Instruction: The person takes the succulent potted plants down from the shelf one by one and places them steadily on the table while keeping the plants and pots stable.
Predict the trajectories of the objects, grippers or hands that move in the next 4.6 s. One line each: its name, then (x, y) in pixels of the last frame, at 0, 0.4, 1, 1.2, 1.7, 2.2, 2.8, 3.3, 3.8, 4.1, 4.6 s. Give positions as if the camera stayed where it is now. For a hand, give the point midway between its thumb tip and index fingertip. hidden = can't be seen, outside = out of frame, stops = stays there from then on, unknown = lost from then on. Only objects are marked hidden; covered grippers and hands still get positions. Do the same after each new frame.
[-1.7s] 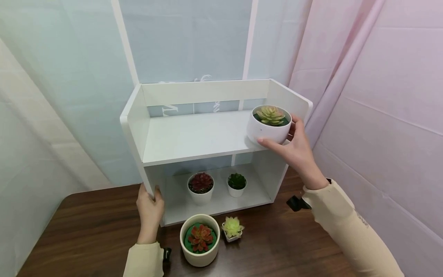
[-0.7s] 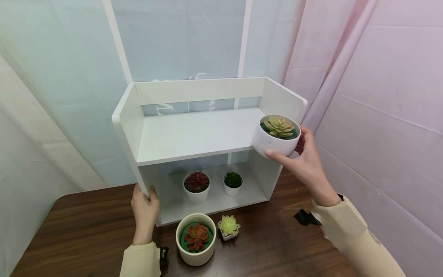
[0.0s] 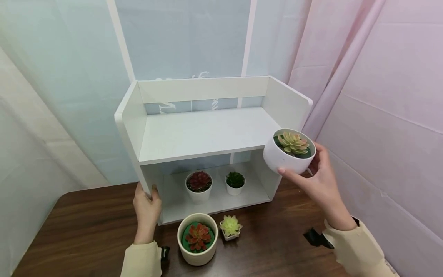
pale green succulent in wide white bowl pot: (289, 152) (293, 163) (288, 175) (287, 179) (283, 190) (277, 198) (271, 207) (268, 212) stops
right hand: (300, 155) (303, 168) (297, 182) (298, 186) (291, 196) (286, 205) (281, 213) (277, 217) stops

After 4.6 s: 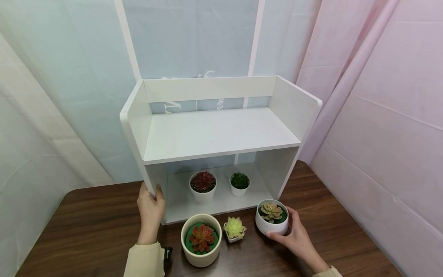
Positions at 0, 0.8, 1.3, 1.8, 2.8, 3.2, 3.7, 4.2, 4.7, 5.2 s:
right hand: (280, 222) (282, 224) (282, 223) (282, 218) (270, 202) (261, 198) (250, 195) (241, 191) (233, 189) (225, 186)

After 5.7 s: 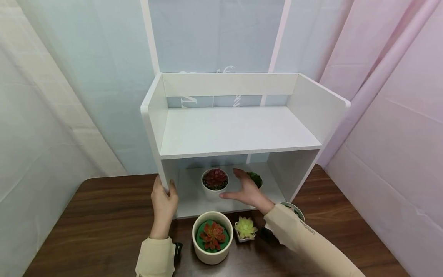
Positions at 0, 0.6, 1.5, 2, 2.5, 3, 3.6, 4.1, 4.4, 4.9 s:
pinkish-red succulent in white pot with pebbles: (215, 184) (215, 183) (215, 183) (216, 184) (217, 185) (217, 186) (219, 186) (223, 185) (225, 185) (232, 185)
right hand: (230, 182) (223, 182) (220, 182) (220, 184) (221, 184) (222, 186) (223, 184) (227, 183) (230, 184) (237, 184)

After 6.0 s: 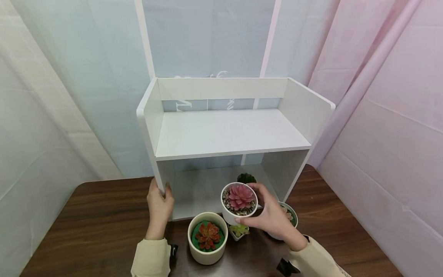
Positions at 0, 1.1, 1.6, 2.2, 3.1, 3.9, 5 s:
pinkish-red succulent in white pot with pebbles: (239, 202) (246, 235) (241, 254) (233, 266) (228, 269) stops
right hand: (245, 204) (252, 241) (249, 256) (240, 268) (238, 270) (239, 267) (255, 214)

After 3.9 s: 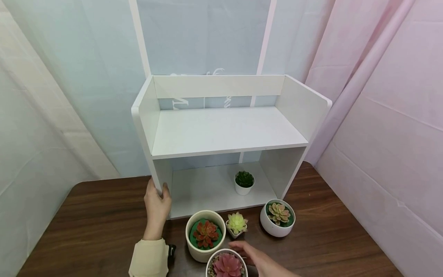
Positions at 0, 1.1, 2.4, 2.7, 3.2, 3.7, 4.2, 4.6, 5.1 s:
right hand: (237, 265) (252, 212) (249, 179) (248, 178) (247, 179) (249, 182) (248, 182) (245, 184) (245, 188)

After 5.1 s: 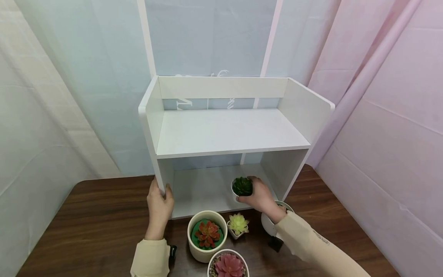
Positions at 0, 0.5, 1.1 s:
dark green succulent in small white pot: (242, 189) (244, 193) (246, 199)
right hand: (246, 189) (248, 193) (250, 199)

